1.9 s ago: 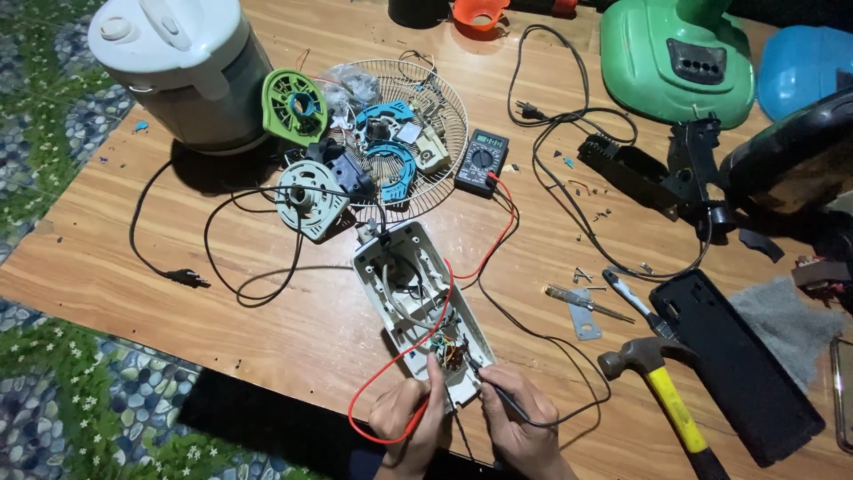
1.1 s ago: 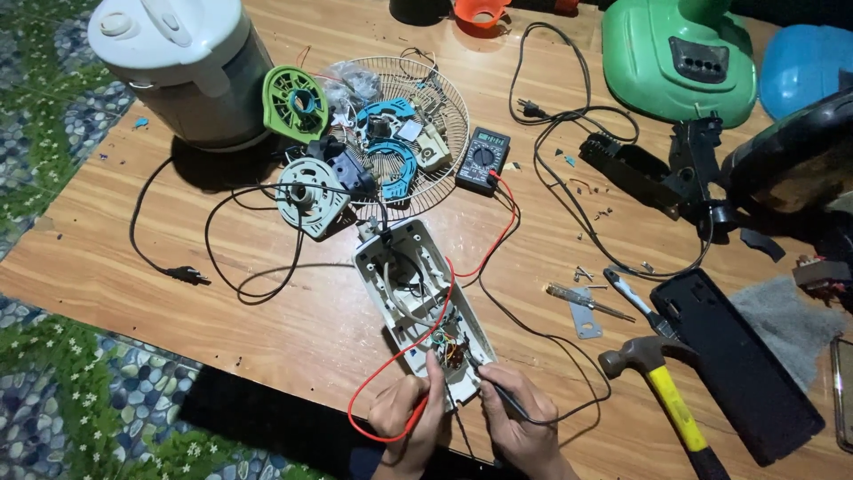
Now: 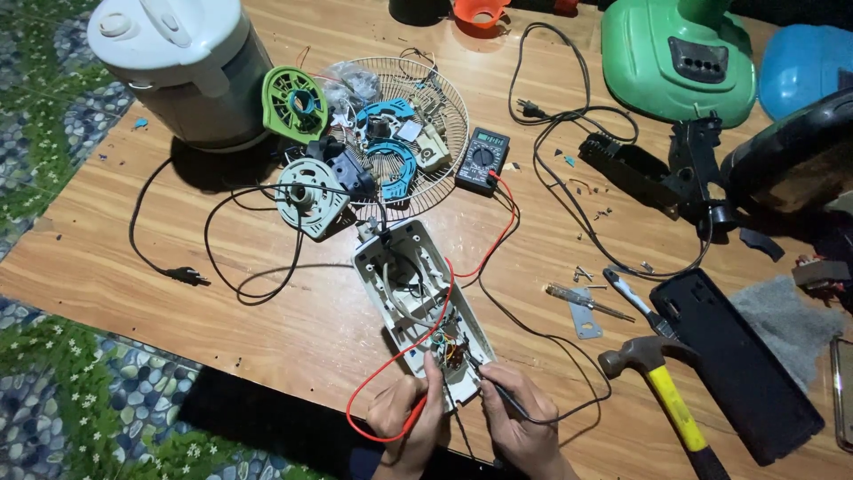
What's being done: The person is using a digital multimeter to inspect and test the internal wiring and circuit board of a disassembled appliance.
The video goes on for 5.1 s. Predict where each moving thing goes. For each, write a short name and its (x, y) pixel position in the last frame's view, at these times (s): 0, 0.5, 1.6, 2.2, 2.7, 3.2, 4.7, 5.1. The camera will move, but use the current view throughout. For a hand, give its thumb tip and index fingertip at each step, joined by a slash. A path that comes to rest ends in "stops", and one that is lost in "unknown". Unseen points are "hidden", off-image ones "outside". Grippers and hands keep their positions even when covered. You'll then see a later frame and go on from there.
red multimeter probe: (420, 405) (420, 407) (422, 404) (419, 406) (417, 400) (417, 397) (413, 389) (427, 393)
left hand: (429, 355)/(426, 395) (430, 357)/(425, 396) (431, 356)/(427, 397) (430, 356)/(424, 401) (428, 351)/(421, 396) (428, 350)/(419, 397) (438, 361)/(432, 370) (435, 353)/(432, 372)

